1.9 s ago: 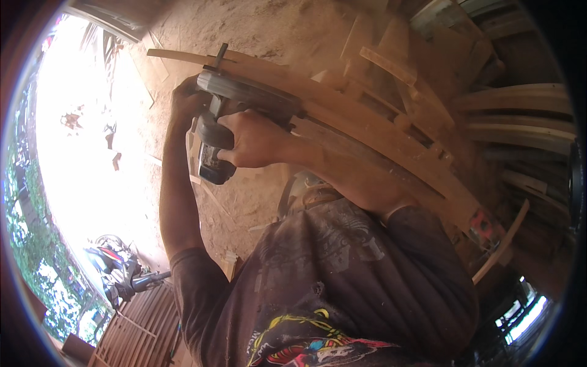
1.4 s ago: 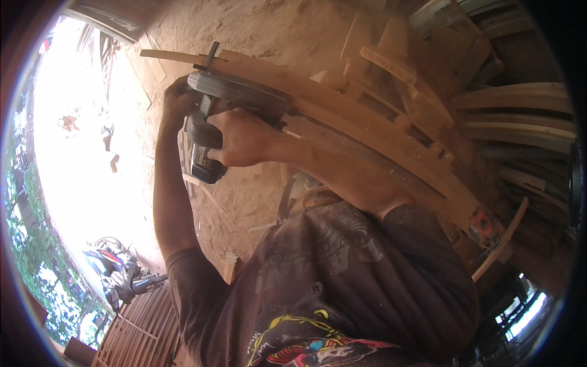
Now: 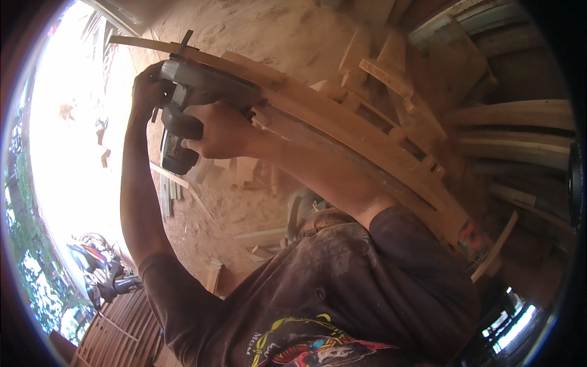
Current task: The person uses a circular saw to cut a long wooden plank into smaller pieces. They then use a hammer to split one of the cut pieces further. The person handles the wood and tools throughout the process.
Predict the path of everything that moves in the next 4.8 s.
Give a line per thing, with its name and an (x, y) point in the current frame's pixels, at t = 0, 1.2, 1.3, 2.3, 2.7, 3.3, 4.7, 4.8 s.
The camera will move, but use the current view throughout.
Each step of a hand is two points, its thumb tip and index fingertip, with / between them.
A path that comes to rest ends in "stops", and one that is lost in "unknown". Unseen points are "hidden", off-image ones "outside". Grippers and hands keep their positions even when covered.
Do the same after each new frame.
teal circular saw: (197, 106) (349, 263) (349, 260) (261, 228) (271, 225) (274, 229) stops
wide light-brown plank: (321, 127) (321, 127) (321, 127) (321, 127) (321, 127) (321, 127) (370, 159) (367, 161)
thin white-painted wood strip: hidden (355, 171) (355, 171) (355, 171) (355, 171) (355, 171) (339, 208) (336, 210)
left hand: (167, 82)/(168, 65) (328, 235)/(311, 230) (332, 231)/(316, 227) (354, 239)/(342, 242) (352, 238)/(341, 241) (355, 237)/(338, 240) (365, 225)/(362, 219) (365, 227)/(360, 219)
right hand: (186, 143)/(185, 125) (355, 265)/(343, 257) (356, 262)/(344, 254) (265, 221)/(265, 217) (281, 222)/(281, 214) (344, 200)/(339, 187) (415, 192)/(412, 194) (415, 192)/(412, 194)

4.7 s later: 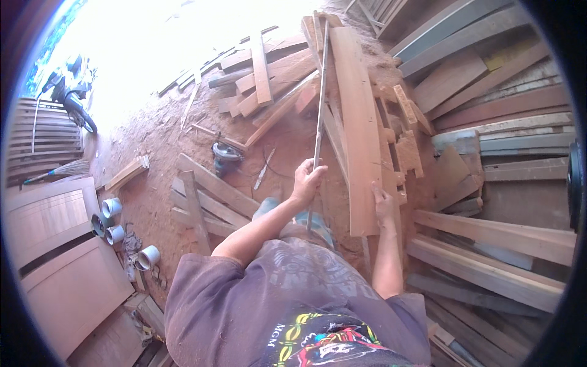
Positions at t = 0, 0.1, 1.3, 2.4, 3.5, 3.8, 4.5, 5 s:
thin white-painted wood strip: (320, 124) (317, 124) (249, 146) (283, 71) (276, 172) (273, 176) (283, 147) (276, 136)
small wood splinter: hidden hidden hidden hidden (271, 157) (268, 159) (279, 148) (280, 134)
left hand: (323, 164)/(322, 163) (321, 166)/(319, 161) (241, 141)/(249, 137) (246, 171)/(231, 148) (271, 195)/(278, 187) (282, 215)/(293, 208) (270, 136)/(278, 140) (277, 148)/(280, 153)
right hand: (372, 184)/(367, 191) (373, 183)/(367, 189) (380, 174)/(375, 178) (362, 115)/(366, 107) (289, 165)/(291, 154) (287, 166)/(279, 164) (298, 168)/(300, 152) (308, 193)/(313, 181)

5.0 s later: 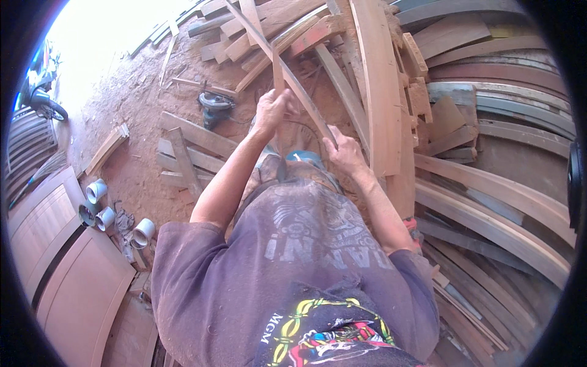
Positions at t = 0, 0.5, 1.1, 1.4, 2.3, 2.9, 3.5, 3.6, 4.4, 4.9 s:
thin white-painted wood strip: (289, 78) (282, 84) (282, 69) (314, 106) (378, 131) (382, 146) (392, 159) (398, 161) (383, 115) (434, 153)
small wood splinter: (277, 78) (258, 85) (238, 93) stops
left hand: (288, 91)/(289, 97) (261, 67)/(278, 69) (298, 111)/(307, 108) (313, 143)/(317, 136) (306, 133)/(309, 118) (297, 121)/(301, 111) (330, 146)/(326, 138) (331, 150)/(324, 143) (340, 148)/(334, 156) (407, 153)/(402, 142)
right hand: (326, 139)/(329, 126) (328, 161)/(329, 140) (329, 166)/(336, 152) (324, 146)/(325, 126) (343, 137)/(341, 136) (430, 161)/(416, 159) (441, 161)/(422, 164) (442, 158)/(424, 162) (390, 155)/(384, 157) (426, 165)/(423, 157)

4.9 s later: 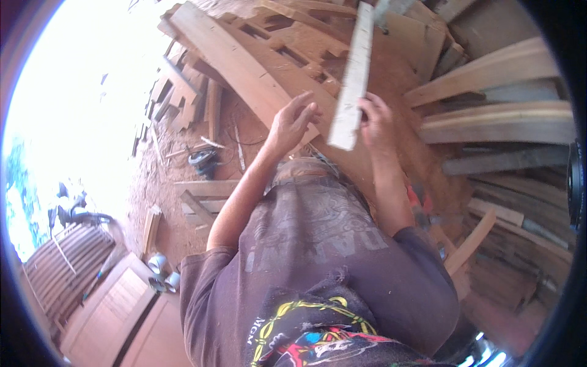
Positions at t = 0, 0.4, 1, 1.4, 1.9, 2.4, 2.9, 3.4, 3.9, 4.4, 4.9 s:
wide light-brown plank: (243, 72) (250, 78) (246, 83) (238, 94) (231, 96) (237, 94) (248, 101) (220, 111) (220, 131) (212, 140) (264, 143)
thin white-painted wood strip: (354, 81) (374, 93) (392, 95) stops
left hand: (311, 107)/(310, 99) (284, 125)/(284, 128) (272, 129)/(281, 128) (263, 137)/(275, 134) (262, 145)/(269, 141) (273, 151)/(281, 149) (252, 110)/(265, 112) (218, 88)/(240, 79) (212, 107)/(227, 89) (206, 120)/(221, 104) (233, 129)/(248, 111)
right hand: (360, 101)/(356, 94) (369, 90)/(367, 90) (293, 116)/(290, 112) (279, 130)/(275, 122) (280, 138)/(277, 125) (293, 148)/(291, 138) (308, 165)/(309, 154) (268, 208)/(272, 174) (281, 204)/(288, 168) (279, 207)/(284, 175) (345, 222)/(354, 209)

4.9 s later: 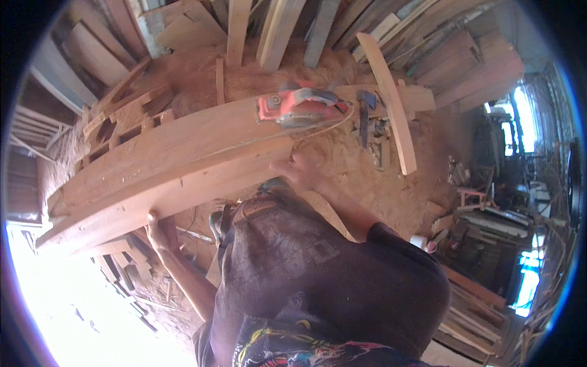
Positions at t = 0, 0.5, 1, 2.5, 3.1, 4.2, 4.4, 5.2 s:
wide light-brown plank: (170, 197) (238, 111) (276, 78) (388, 107) (391, 102) hidden hidden hidden
rough grey-brown plank: (214, 305) (214, 305) (214, 305) (214, 305) (214, 305) (214, 305) (214, 305) (247, 288)
left hand: (148, 215)/(147, 197) (213, 118)/(211, 109) (309, 119)/(303, 113) (323, 118)/(319, 116) (311, 125)/(306, 123) (270, 255)/(270, 252) (262, 259)/(264, 254) (249, 281)/(254, 296)
right hand: (273, 167)/(270, 155) (344, 136)/(335, 129) (353, 136)/(374, 99) (387, 122)/(395, 112) (389, 118)/(400, 107) outside/(252, 355) (224, 320)/(225, 308) (247, 175)/(239, 172)

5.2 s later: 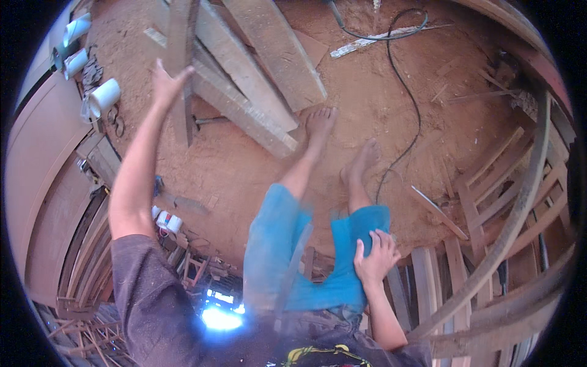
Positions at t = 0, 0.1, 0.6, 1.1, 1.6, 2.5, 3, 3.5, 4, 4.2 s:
rough grey-brown plank: (181, 60) (180, 52) (238, 72) (178, 278) outside outside outside hidden hidden hidden
left hand: (195, 68)/(163, 60) (185, 45)/(154, 38) (217, 104)/(204, 74) (206, 178)/(191, 148) (274, 212)/(322, 200) (395, 325)/(396, 300) (392, 334)/(399, 311) (381, 362)/(409, 345) (386, 366)/outside outside
right hand: (361, 242)/(374, 233) (365, 241)/(377, 231) (356, 245)/(369, 234) (371, 283)/(371, 274) (426, 346)/(401, 280) (409, 325)/(418, 302) (398, 352)/(420, 328) outside outside outside

